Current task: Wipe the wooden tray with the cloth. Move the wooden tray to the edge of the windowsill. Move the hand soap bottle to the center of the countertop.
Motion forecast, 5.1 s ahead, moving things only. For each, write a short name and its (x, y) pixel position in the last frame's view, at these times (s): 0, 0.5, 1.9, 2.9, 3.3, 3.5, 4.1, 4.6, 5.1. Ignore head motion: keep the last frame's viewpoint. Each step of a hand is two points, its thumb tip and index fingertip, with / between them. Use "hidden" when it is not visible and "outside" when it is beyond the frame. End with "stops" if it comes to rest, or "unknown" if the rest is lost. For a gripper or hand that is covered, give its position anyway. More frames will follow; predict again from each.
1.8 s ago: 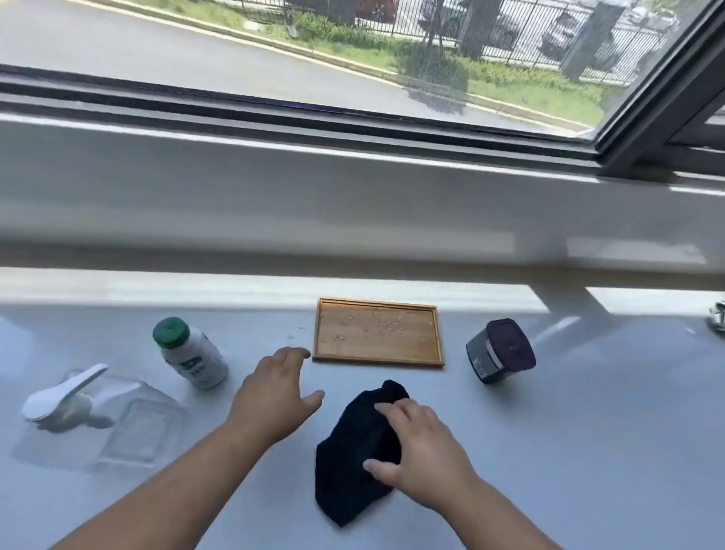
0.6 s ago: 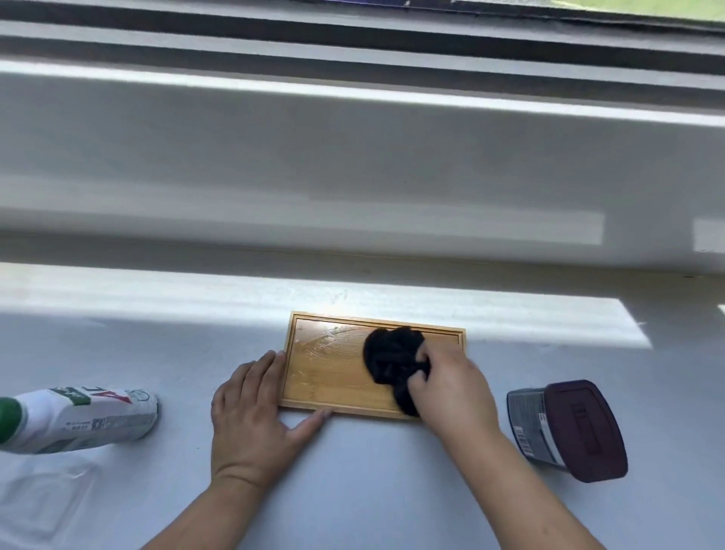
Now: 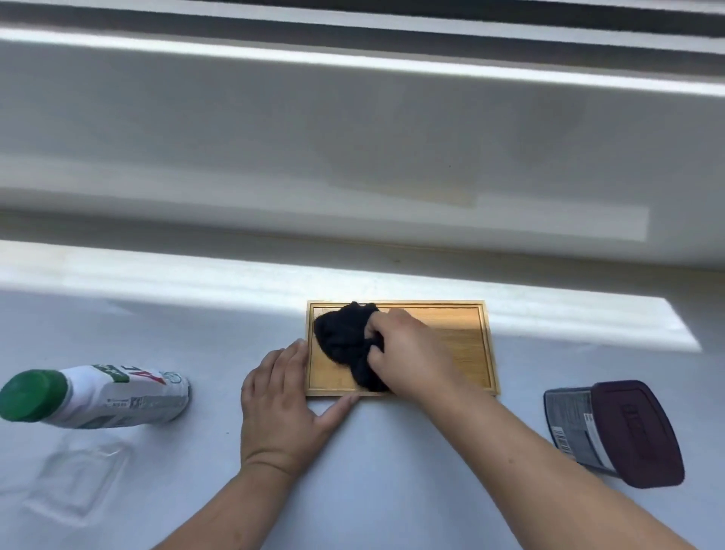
black cloth: (351, 340) (359, 349) (367, 520) stops
wooden tray: (401, 348) (401, 348) (558, 359) (711, 329) (700, 317) (675, 304) stops
clear pump soap bottle: (62, 488) (62, 488) (62, 488) (62, 488) (62, 488) (62, 488) (62, 488) (62, 488) outside
left hand: (350, 393)/(302, 348) (348, 393)/(301, 351) (470, 408)/(459, 346) outside outside outside/(715, 324) outside outside outside
right hand: (379, 345)/(371, 336) (404, 368)/(386, 356) outside outside outside outside outside outside/(12, 517) (5, 526)/(18, 471)

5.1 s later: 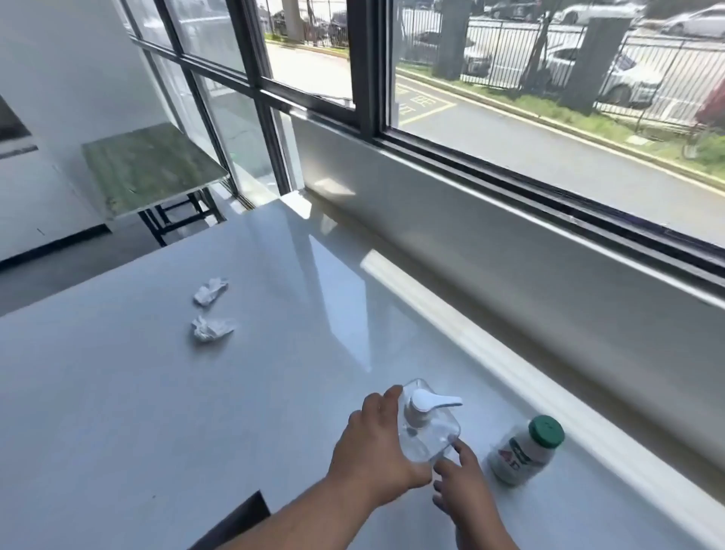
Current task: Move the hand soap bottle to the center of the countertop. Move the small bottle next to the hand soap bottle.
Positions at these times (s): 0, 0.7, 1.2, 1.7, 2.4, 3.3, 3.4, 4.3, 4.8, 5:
clear pump soap bottle: (426, 423) outside outside outside outside stops
left hand: (436, 463)/(400, 384) outside unknown
right hand: (436, 470)/(439, 441) outside outside outside outside outside outside outside (591, 505)/(611, 484) (558, 480)/(564, 462)

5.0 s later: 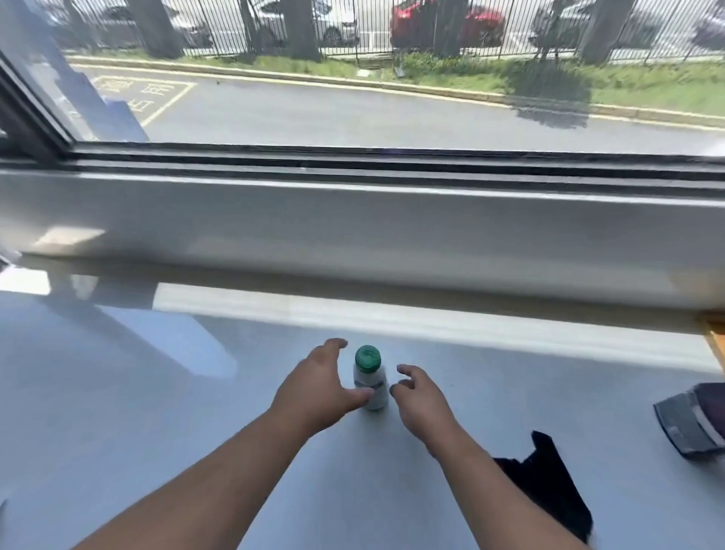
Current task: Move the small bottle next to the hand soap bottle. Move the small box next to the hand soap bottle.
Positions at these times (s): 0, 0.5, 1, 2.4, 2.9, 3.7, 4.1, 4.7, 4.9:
small white bottle with green cap: (369, 379) (337, 371) outside hidden hidden hidden hidden hidden hidden
left hand: (374, 390)/(345, 339) (350, 380)/(335, 354) outside unknown
right hand: (397, 386)/(398, 367) (353, 389)/(357, 376) outside unknown

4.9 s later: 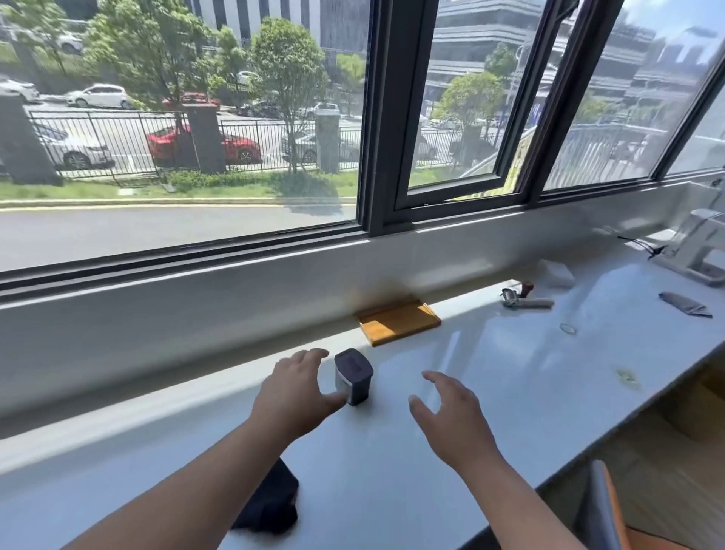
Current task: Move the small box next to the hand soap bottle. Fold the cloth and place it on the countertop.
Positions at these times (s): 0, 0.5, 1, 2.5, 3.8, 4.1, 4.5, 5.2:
left hand: (347, 388)/(324, 349) (362, 353)/(340, 325) (364, 377)/(354, 338) unknown
right hand: (414, 397)/(424, 372) (398, 350)/(391, 346) (372, 386)/(363, 378) unknown

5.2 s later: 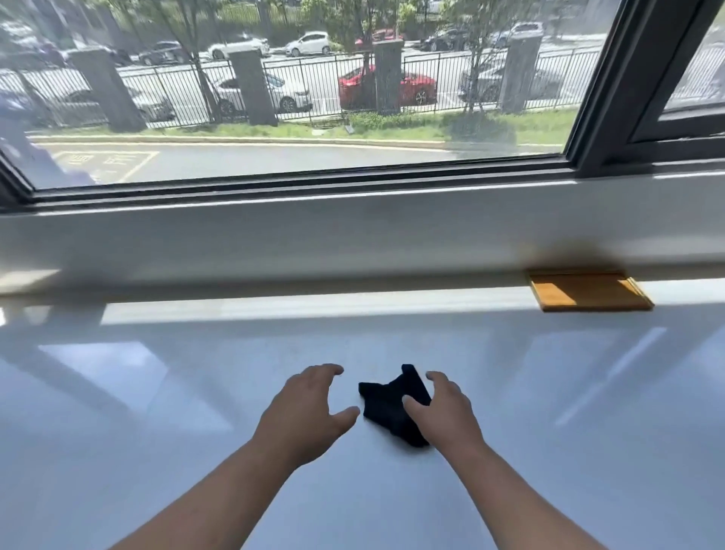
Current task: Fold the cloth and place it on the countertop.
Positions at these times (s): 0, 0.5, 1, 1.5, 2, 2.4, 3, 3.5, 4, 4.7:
black cloth: (394, 405) (395, 403) (393, 402) (386, 308) (407, 288) (400, 277) (398, 278) (395, 304) (408, 290) (399, 303)
left hand: (354, 404)/(339, 363) (346, 367)/(340, 342) (350, 359)/(347, 340) (391, 332)/(377, 304) (387, 238)/(393, 248) (420, 238)/(411, 224) (385, 266)/(374, 253) (322, 255)/(340, 259) (340, 262)/(342, 255) (396, 252)/(394, 259)
right hand: (408, 398)/(427, 375) (418, 411)/(423, 410) (407, 393)/(409, 398) (403, 269)/(395, 278) (453, 247)/(447, 238) (408, 272)/(398, 306) (419, 238)/(411, 234) (457, 289)/(443, 280) (475, 254)/(473, 236) (393, 277)/(396, 265)

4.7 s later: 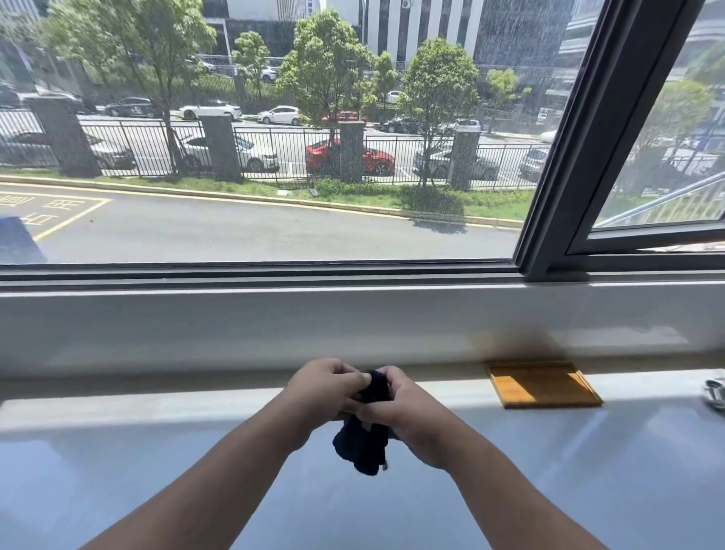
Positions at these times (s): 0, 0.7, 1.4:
black cloth: (365, 431) (358, 413) (352, 501)
left hand: (364, 381)/(361, 387) (349, 397)/(337, 389) (339, 524)/(338, 494)
right hand: (361, 416)/(363, 393) (380, 411)/(379, 372) (364, 527)/(357, 500)

